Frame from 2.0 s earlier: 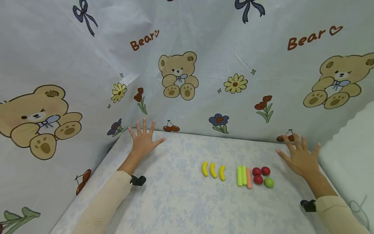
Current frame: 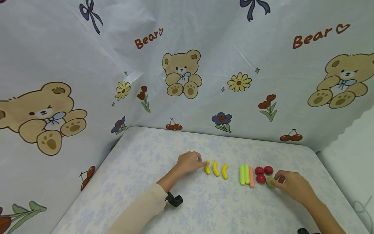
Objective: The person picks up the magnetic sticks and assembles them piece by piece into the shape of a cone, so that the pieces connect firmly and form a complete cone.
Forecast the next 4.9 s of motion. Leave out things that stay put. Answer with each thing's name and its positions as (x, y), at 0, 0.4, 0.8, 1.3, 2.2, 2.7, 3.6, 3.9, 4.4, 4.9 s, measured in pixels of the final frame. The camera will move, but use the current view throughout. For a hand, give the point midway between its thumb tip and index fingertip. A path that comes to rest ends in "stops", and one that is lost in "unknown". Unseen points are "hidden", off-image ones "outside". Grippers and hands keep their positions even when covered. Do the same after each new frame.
yellow curved magnetic stick: (207, 168) (207, 167) (205, 167) (202, 168) (196, 178) (195, 182) (197, 184) (195, 187) (195, 191) (196, 193)
green magnetic ball: (271, 182) (270, 182) (270, 182) (271, 183) (244, 178) (225, 179) (209, 178) (208, 182) stops
left hand: (207, 164) (210, 166) (209, 165) (206, 168) (201, 177) (202, 181) (203, 182) (204, 184) stops
right hand: (275, 183) (274, 184) (273, 184) (274, 185) (247, 181) (229, 181) (211, 180) (211, 183) (211, 183) (227, 170)

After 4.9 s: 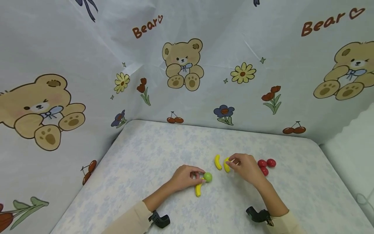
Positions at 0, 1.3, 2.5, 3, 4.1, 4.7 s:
yellow curved magnetic stick: (226, 165) (225, 161) (224, 178) (223, 182) (220, 180) (218, 178)
right hand: (230, 164) (229, 166) (224, 181) (222, 183) (220, 182) (224, 183)

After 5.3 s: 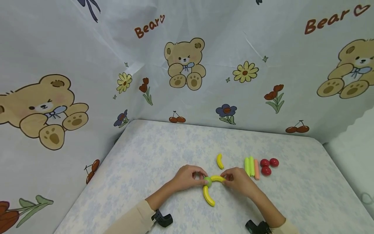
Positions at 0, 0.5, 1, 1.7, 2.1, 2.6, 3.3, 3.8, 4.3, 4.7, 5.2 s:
green magnetic ball: (207, 181) (204, 184) (202, 185) stops
yellow curved magnetic stick: (219, 179) (215, 178) (211, 178) stops
red magnetic ball: (274, 162) (274, 162) (274, 162) (274, 162) (274, 162) (274, 162) (274, 164) (275, 159) (261, 158) (247, 168) (234, 176)
right hand: (224, 182) (223, 179) (222, 177) (255, 153) (272, 151) (279, 160) (277, 164) (277, 159) (263, 158) (248, 168) (235, 176)

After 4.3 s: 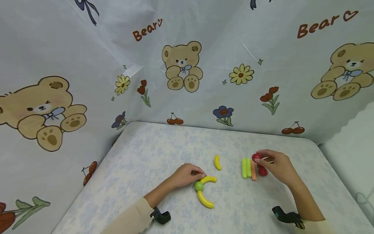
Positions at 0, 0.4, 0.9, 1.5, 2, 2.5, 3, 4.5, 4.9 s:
green magnetic ball: (199, 187) (199, 187) (199, 187) (198, 188) (199, 188) (200, 189) (197, 194) stops
yellow curved magnetic stick: (208, 179) (208, 179) (209, 180) (208, 182) (208, 179) (207, 178) (201, 182) (198, 181) (198, 181)
red magnetic ball: (257, 158) (243, 168) (230, 176) (225, 180) (223, 180) (219, 177) (212, 177) (207, 175) (208, 176)
right hand: (259, 158) (245, 168) (232, 177) (225, 182) (224, 181) (221, 179) (216, 178) (220, 164) (219, 166)

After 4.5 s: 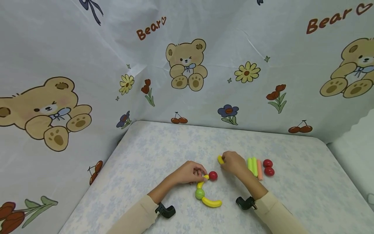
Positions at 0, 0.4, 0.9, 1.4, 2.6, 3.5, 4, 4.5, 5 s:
yellow curved magnetic stick: (211, 204) (211, 204) (211, 204) (212, 204) (217, 198) (223, 201) (228, 202) stops
green magnetic ball: (200, 194) (200, 194) (200, 194) (200, 194) (203, 192) (209, 198) (214, 203) stops
yellow curved magnetic stick: (203, 181) (203, 181) (203, 181) (202, 180) (202, 179) (204, 184) (205, 190) stops
yellow curved magnetic stick: (221, 162) (222, 162) (224, 164) (226, 170) (225, 177) stops
left hand: (209, 180) (209, 180) (210, 180) (209, 179) (209, 176) (209, 180) (208, 182) (214, 170) (226, 178)
right hand: (225, 164) (224, 165) (224, 166) (224, 170) (225, 177) (223, 177) (221, 177) (233, 181) (229, 203)

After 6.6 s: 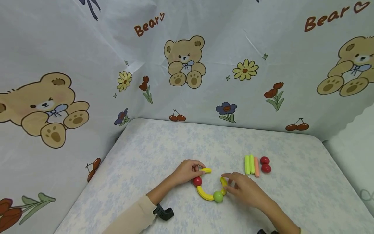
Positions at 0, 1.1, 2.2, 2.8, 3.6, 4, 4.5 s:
red magnetic ball: (266, 168) (266, 169) (238, 167) (221, 170) (216, 171) stops
right hand: (225, 183) (268, 170) (239, 169) (223, 171) (220, 172) (229, 184) (228, 187)

